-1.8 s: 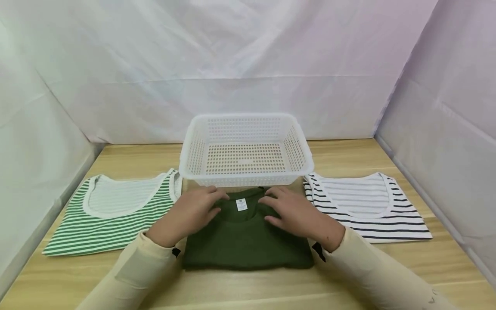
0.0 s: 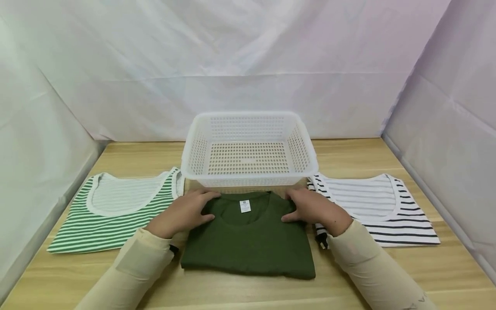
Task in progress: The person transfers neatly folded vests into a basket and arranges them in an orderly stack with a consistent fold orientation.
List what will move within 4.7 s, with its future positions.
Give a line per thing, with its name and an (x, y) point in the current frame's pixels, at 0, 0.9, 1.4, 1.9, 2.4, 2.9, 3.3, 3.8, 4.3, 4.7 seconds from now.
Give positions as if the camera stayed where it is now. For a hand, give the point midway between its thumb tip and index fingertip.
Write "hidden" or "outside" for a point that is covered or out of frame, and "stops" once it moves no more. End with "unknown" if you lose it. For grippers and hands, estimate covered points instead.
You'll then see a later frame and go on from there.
dark green folded shirt: (248, 235) (248, 239) (248, 243) (247, 244) (248, 243) (248, 243) (247, 243) (247, 243) (254, 237) (260, 215)
left hand: (216, 206) (217, 212) (214, 218) (212, 219) (218, 219) (221, 227) (220, 226) (221, 225) (226, 220) (226, 202)
right hand: (284, 214) (285, 219) (285, 223) (286, 225) (286, 225) (286, 224) (287, 227) (283, 223) (291, 218) (306, 200)

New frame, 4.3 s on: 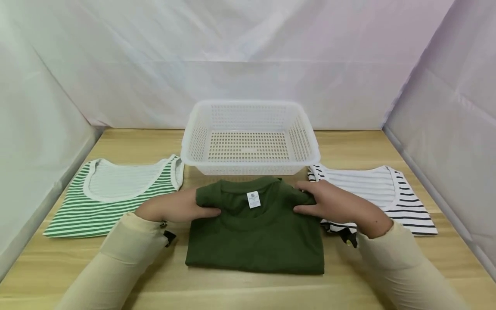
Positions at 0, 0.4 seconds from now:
dark green folded shirt: (255, 226) (262, 203)
left hand: (227, 209) (228, 190)
right hand: (293, 207) (309, 189)

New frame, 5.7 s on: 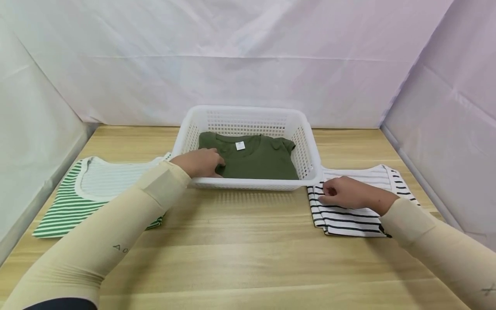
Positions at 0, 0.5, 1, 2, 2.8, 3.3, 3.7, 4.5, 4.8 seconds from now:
black and white striped vest: (360, 208) (356, 221) (344, 239) (282, 249) (249, 251) (243, 254) (249, 254) (253, 251) (255, 249)
left hand: (222, 173) (222, 174) (223, 174) (223, 174) (223, 174) (224, 174) (226, 170) (219, 214) (208, 222)
right hand: (326, 201) (325, 221) (310, 241) (244, 257) (209, 262) (203, 266) (224, 263) (285, 208) (293, 205)

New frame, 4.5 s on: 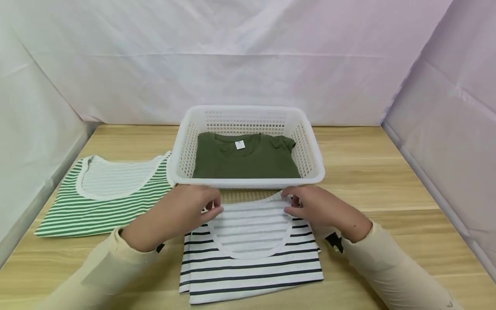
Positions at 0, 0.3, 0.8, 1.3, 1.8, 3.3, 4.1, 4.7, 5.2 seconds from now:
left hand: (217, 212) (206, 220) (196, 223) (197, 222) (200, 221) (201, 229) (199, 237) (198, 235) (196, 229)
right hand: (284, 206) (292, 203) (291, 204) (290, 210) (286, 214) (283, 224) (285, 237) (279, 230) (281, 225)

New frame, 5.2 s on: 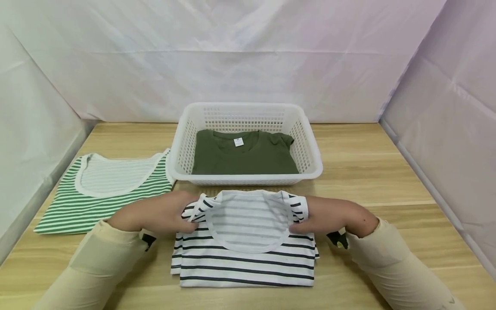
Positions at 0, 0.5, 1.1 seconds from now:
black and white striped vest: (246, 239) (243, 226) (242, 194)
left hand: (195, 224) (194, 210) (191, 177)
right hand: (279, 220) (280, 206) (285, 182)

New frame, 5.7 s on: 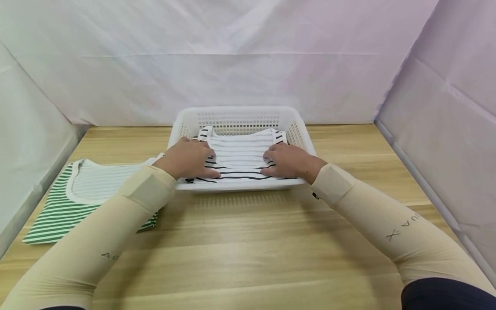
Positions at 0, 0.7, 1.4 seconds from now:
left hand: (215, 169) (215, 168) (181, 137)

